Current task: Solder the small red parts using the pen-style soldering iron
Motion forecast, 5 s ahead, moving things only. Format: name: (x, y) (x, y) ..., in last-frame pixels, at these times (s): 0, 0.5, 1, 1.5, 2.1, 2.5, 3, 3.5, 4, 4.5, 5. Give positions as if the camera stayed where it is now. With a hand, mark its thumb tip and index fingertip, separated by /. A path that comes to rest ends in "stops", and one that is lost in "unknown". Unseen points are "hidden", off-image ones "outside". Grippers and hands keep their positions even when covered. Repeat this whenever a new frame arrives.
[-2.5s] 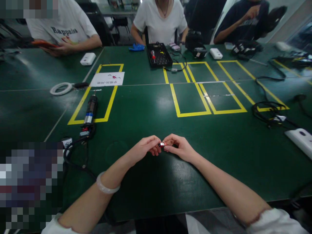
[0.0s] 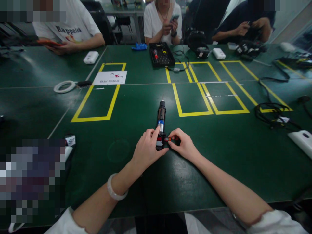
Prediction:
black and blue corded pen-style tool: (161, 122) (161, 122) (158, 121) (108, 112) (96, 111) stops
small red part: (168, 139) (165, 139) (159, 140) (109, 129) (97, 128) (96, 122) (163, 147) (165, 144) stops
left hand: (166, 148)/(160, 127) (168, 145)/(160, 126) (161, 141)/(158, 124) (112, 129)/(104, 118) (101, 129)/(95, 125) (101, 124)/(98, 120) (164, 144)/(166, 135) (164, 145)/(164, 146) (163, 146)/(162, 143) (140, 130)/(139, 122) (103, 130)/(91, 119)
right hand: (170, 142)/(170, 140) (173, 141)/(165, 140) (174, 141)/(166, 135) (173, 141)/(165, 136) (172, 141)/(165, 136) (171, 141)/(164, 137) (164, 152)/(162, 144) (164, 149)/(165, 144) (165, 148)/(165, 142) stops

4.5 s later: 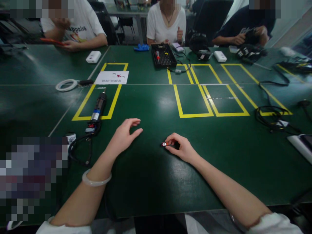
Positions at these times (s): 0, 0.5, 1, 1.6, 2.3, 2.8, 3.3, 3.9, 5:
black and blue corded pen-style tool: (97, 112) (98, 111) (113, 112) (161, 122) (165, 123) (158, 121) (106, 111) (95, 111) (94, 111)
small red part: (164, 144) (164, 144) (164, 144) (168, 139) (166, 141) (155, 139) (106, 128) (95, 126) (164, 145)
left hand: (141, 130)/(140, 122) (104, 129)/(92, 118) (122, 129)/(112, 116) (164, 145)/(160, 126) (169, 146)/(162, 127) (157, 141)/(155, 125) (111, 127)/(101, 117) (100, 127)/(91, 123) (162, 139)/(164, 141)
right hand: (167, 147)/(166, 144) (167, 147)/(166, 144) (166, 146)/(165, 144) (170, 142)/(169, 140) (169, 142)/(169, 143) (172, 139)/(169, 140) (171, 139)/(169, 141) (171, 139)/(169, 141) (165, 150)/(165, 145)

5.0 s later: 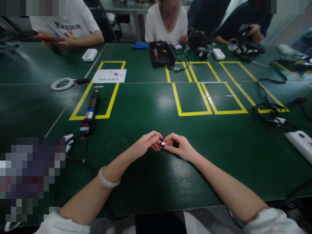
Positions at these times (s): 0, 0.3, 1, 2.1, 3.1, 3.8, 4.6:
black and blue corded pen-style tool: (91, 110) (91, 110) (91, 110) (94, 109) (163, 119) (164, 119) (136, 112)
small red part: (163, 144) (164, 143) (163, 143) (164, 140) (169, 135) (167, 136) (134, 130)
left hand: (161, 137)/(163, 140) (164, 145)/(163, 144) (163, 147)/(162, 142) (104, 128)/(94, 120) (166, 145)/(160, 126) (169, 142)/(161, 124) (139, 131)/(137, 118)
right hand: (164, 148)/(164, 144) (164, 148)/(163, 142) (166, 146)/(165, 142) (166, 143)/(166, 139) (172, 139)/(171, 136) (172, 138)/(166, 136) (174, 138)/(167, 137)

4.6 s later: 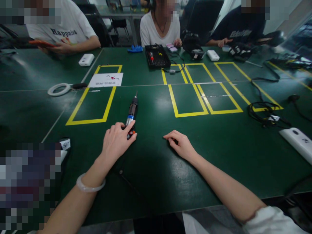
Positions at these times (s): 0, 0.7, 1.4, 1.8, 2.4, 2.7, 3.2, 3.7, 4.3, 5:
black and blue corded pen-style tool: (131, 116) (85, 111) (87, 111) (89, 112) stops
small red part: (131, 133) (87, 124) (89, 125) (123, 123) (166, 142) stops
left hand: (135, 133)/(134, 121) (94, 122)/(87, 117) (97, 125)/(86, 124) (126, 126)/(124, 123) (164, 138)/(167, 139) (163, 139)/(165, 143) (165, 144)/(166, 143) (166, 146)/(165, 141) (164, 146)/(164, 142) (166, 148)/(165, 139)
right hand: (170, 139)/(164, 139) (169, 139)/(163, 139) (168, 138)/(163, 139) (169, 140)/(163, 140) (167, 145)/(167, 141) (166, 146)/(165, 142) (166, 147)/(166, 142) (166, 145)/(167, 142) (167, 147)/(166, 139) (168, 140)/(168, 141)

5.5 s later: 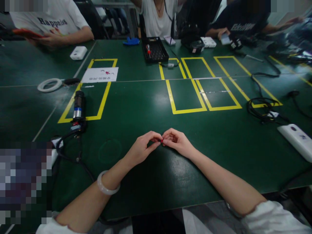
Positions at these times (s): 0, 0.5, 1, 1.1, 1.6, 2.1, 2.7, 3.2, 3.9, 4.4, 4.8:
black and blue corded pen-style tool: (78, 109) (78, 109) (91, 111) (104, 112) (159, 119) (158, 118) (158, 118) (123, 111) (80, 108) stops
small red part: (162, 140) (162, 139) (162, 137) (162, 137) (167, 135) (162, 136) (161, 135) (121, 129) (84, 122) (85, 118) (155, 138)
left hand: (160, 143)/(162, 141) (97, 122)/(79, 110) (104, 128)/(96, 121) (115, 130)/(106, 120) (163, 144)/(157, 124) (165, 144)/(157, 124) (164, 136)/(158, 119) (127, 127)/(121, 113) (90, 120)/(78, 115) (91, 118)/(83, 118) (155, 140)/(158, 130)
right hand: (162, 142)/(163, 139) (162, 143)/(161, 138) (162, 142)/(162, 137) (163, 141)/(163, 137) (167, 137)/(168, 137) (168, 138)/(163, 136) (173, 135)/(171, 132) (173, 135)/(170, 126) (171, 135)/(168, 128) (170, 135)/(166, 129) (166, 142)/(162, 134)

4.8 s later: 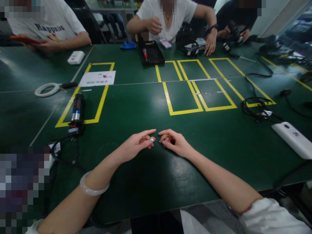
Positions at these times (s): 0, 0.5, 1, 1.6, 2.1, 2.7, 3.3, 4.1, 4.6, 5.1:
black and blue corded pen-style tool: (77, 112) (77, 112) (77, 112) (77, 112) (77, 112) (77, 112) (110, 116) (152, 121) (151, 122) (150, 119)
small red part: (153, 139) (157, 144) (158, 145) (158, 145) (157, 145) (158, 143) (158, 141) (163, 137) (159, 137) (155, 138)
left hand: (152, 141)/(155, 131) (154, 141)/(158, 144) (157, 146)/(158, 148) (158, 148)/(157, 145) (157, 148)/(154, 144) (115, 123)/(112, 116) unknown
right hand: (163, 143)/(159, 135) (159, 148)/(158, 144) (158, 148)/(157, 144) (159, 148)/(158, 147) (160, 149)/(158, 145) (161, 146)/(159, 143) (161, 145)/(159, 141) (164, 140)/(163, 137) (165, 140)/(159, 136) (167, 139)/(162, 135)

